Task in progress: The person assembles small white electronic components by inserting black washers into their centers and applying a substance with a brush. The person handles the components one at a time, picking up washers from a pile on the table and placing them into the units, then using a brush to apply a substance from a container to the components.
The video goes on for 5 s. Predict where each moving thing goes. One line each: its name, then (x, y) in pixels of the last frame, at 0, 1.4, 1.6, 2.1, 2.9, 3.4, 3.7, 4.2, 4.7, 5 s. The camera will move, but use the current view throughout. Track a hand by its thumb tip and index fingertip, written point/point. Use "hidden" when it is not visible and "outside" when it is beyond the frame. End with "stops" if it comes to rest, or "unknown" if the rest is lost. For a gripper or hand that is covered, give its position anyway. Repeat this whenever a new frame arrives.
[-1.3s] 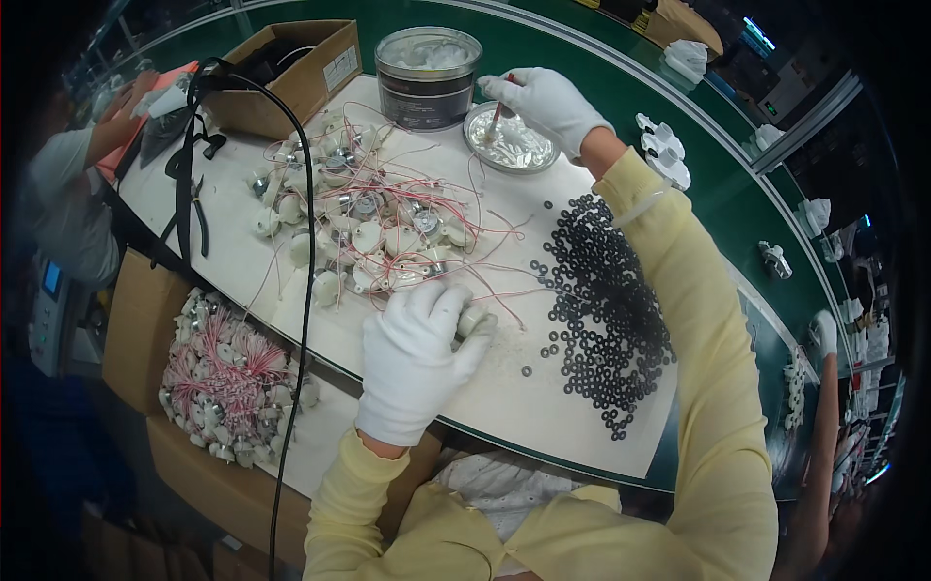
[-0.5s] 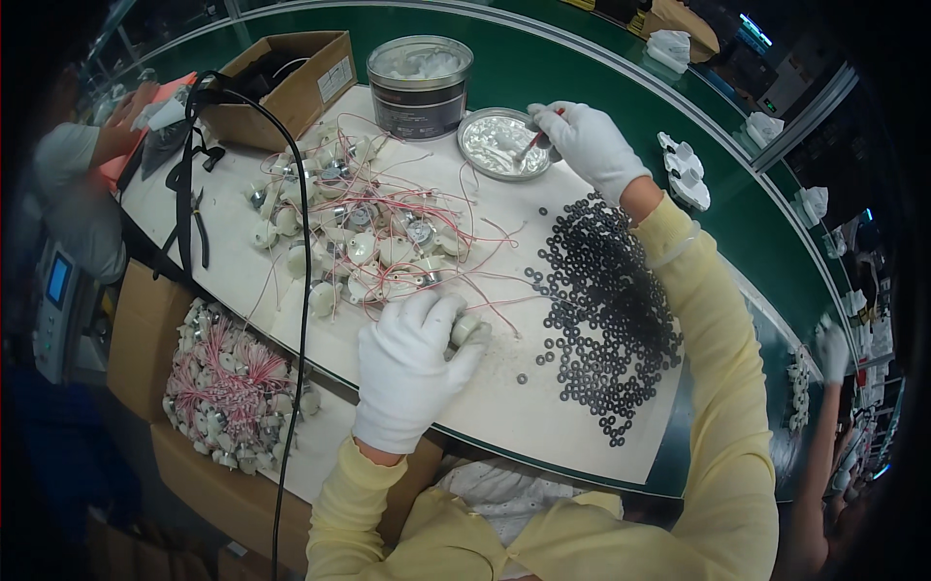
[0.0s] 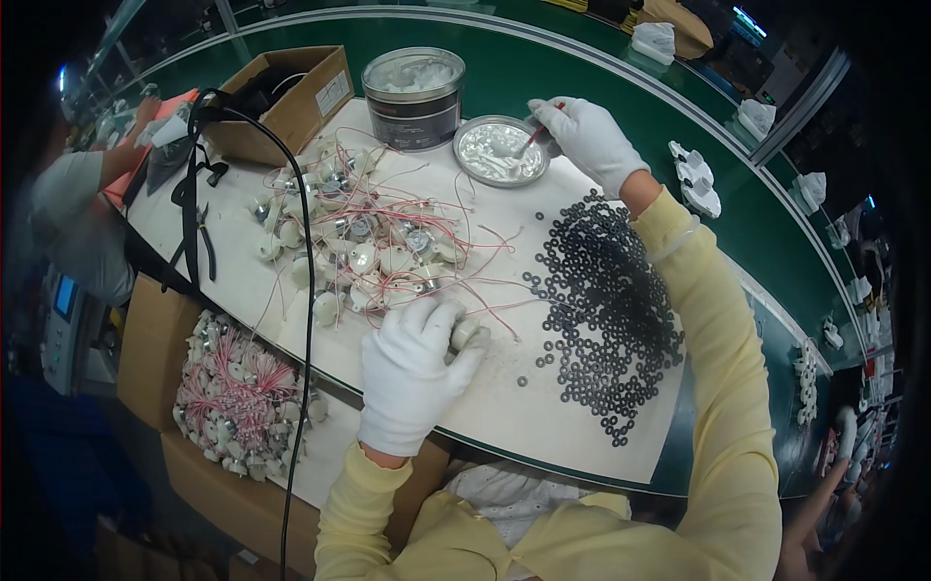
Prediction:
red-handled brush: (540, 129) (782, 370) (773, 362) (769, 359) (767, 364) (769, 362) (767, 369) (752, 368) (758, 382) (771, 391)
left hand: (472, 338)/(458, 314) (426, 329)/(419, 300) stops
right hand: (532, 107)/(535, 122) (800, 367)/(789, 362) (789, 361)/(778, 355) (785, 357)/(773, 351) (785, 363)/(772, 357) (785, 361)/(772, 355) (785, 369)/(773, 361) (773, 367)/(759, 361) (777, 378)/(764, 375) (798, 384)/(775, 381)

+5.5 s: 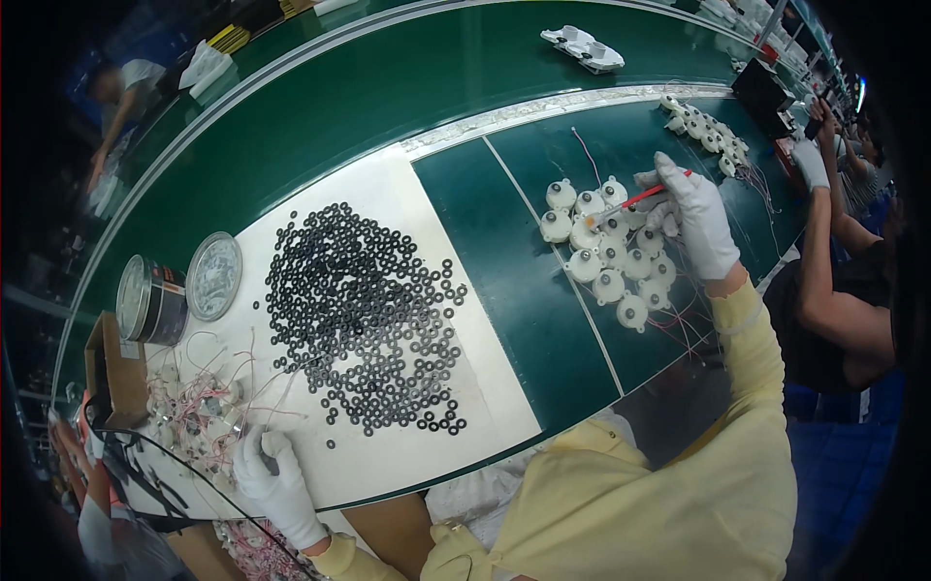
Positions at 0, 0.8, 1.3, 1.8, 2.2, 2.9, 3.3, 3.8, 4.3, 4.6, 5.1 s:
red-handled brush: (640, 198) (659, 215) (662, 207) (639, 196) (642, 193) (652, 205) (646, 208) (661, 198) (663, 207) (660, 195) (655, 195)
right hand: (659, 155)/(639, 182) (679, 200)/(657, 203) (684, 196)/(661, 193) (663, 187)/(638, 186) (668, 183)/(642, 179) (668, 222)/(652, 205) (663, 231)/(645, 212) (681, 212)/(660, 196) (681, 215)/(661, 206) (674, 202)/(652, 196) (675, 198)/(653, 196)

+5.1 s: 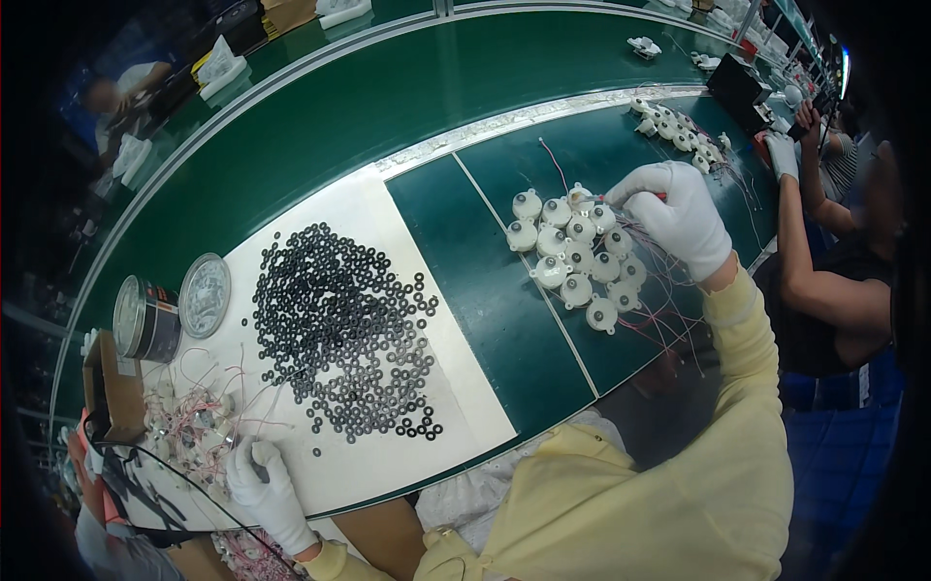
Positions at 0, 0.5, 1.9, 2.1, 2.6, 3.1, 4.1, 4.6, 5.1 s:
red-handled brush: (620, 198) (622, 195) (657, 227) (662, 210) (650, 191) (651, 202) (663, 204) (679, 185) (680, 185)
right hand: (640, 198)/(618, 199) (638, 195)/(620, 195) (675, 243)/(659, 230) (681, 228)/(667, 206) (686, 183)/(654, 176) (689, 185)/(656, 187) (704, 191)/(671, 186) (716, 189)/(704, 165) (710, 194)/(708, 164)

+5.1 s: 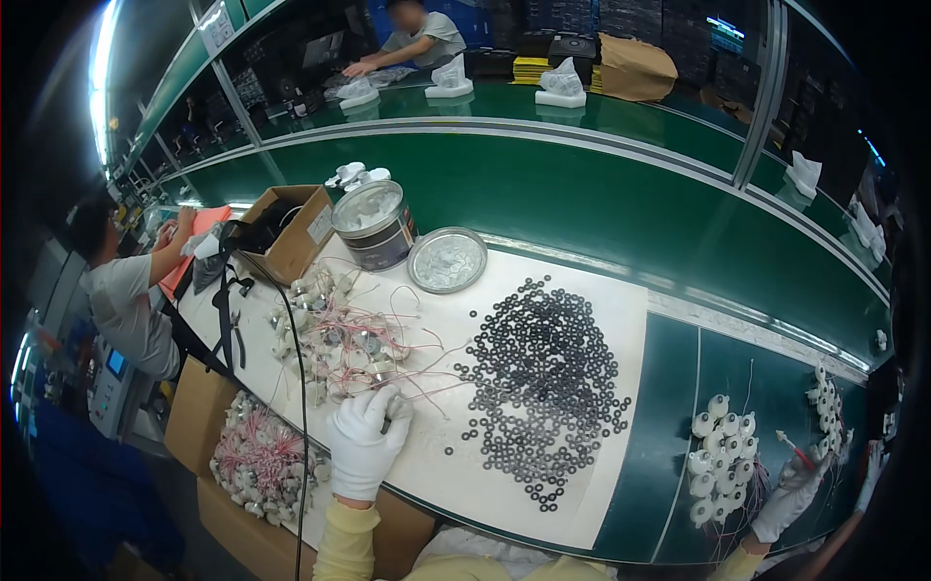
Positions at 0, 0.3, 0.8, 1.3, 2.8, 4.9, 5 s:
red-handled brush: (799, 453) (796, 452) (793, 451) (793, 452) (775, 459) (760, 499) (760, 499)
left hand: (403, 408)/(395, 393) (404, 407)/(395, 398) (404, 412)/(395, 405) (407, 408)/(395, 405) (371, 395)/(363, 384) stops
right hand: (811, 472)/(826, 448) (815, 469)/(819, 445) (813, 469)/(812, 445) (815, 469)/(808, 448) (798, 457)/(779, 452) (764, 519)/(760, 504) (764, 520)/(760, 505)

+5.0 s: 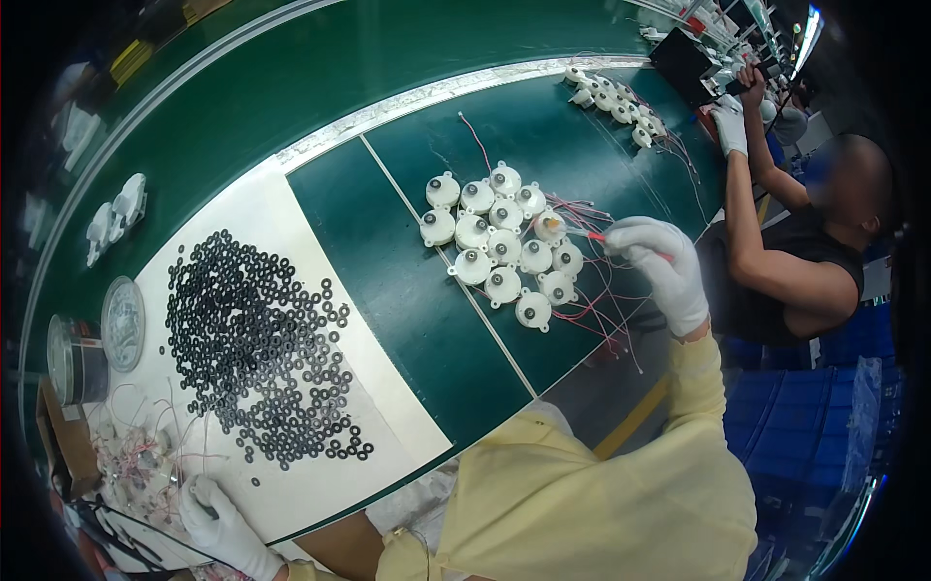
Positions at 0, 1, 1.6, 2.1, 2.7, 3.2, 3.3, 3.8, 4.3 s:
red-handled brush: (607, 240) (571, 262) (543, 268) (536, 270) (542, 255) (542, 262) (549, 265) (554, 280) (573, 272)
right hand: (634, 255)/(613, 245) (600, 277)/(577, 265) (580, 283)/(549, 271) (566, 284)/(532, 284) (574, 274)/(545, 270) (583, 274)/(550, 274) (594, 276)/(560, 276) (595, 293)/(565, 295) (616, 290)/(583, 283)

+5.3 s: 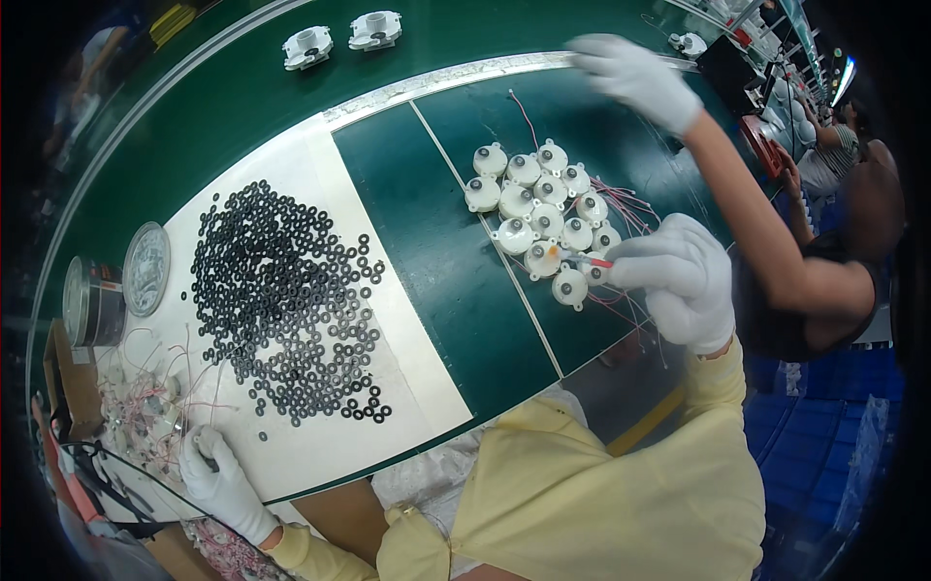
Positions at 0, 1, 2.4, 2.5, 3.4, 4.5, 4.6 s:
red-handled brush: (611, 266) (638, 243) (652, 260) (654, 263) (673, 273) (648, 291) (650, 290)
right hand: (657, 284)/(622, 274) (671, 264)/(647, 254) (685, 285)/(661, 270) (684, 287)/(662, 274) (702, 301)/(684, 285) (683, 315)/(658, 303) (683, 315)/(660, 304)

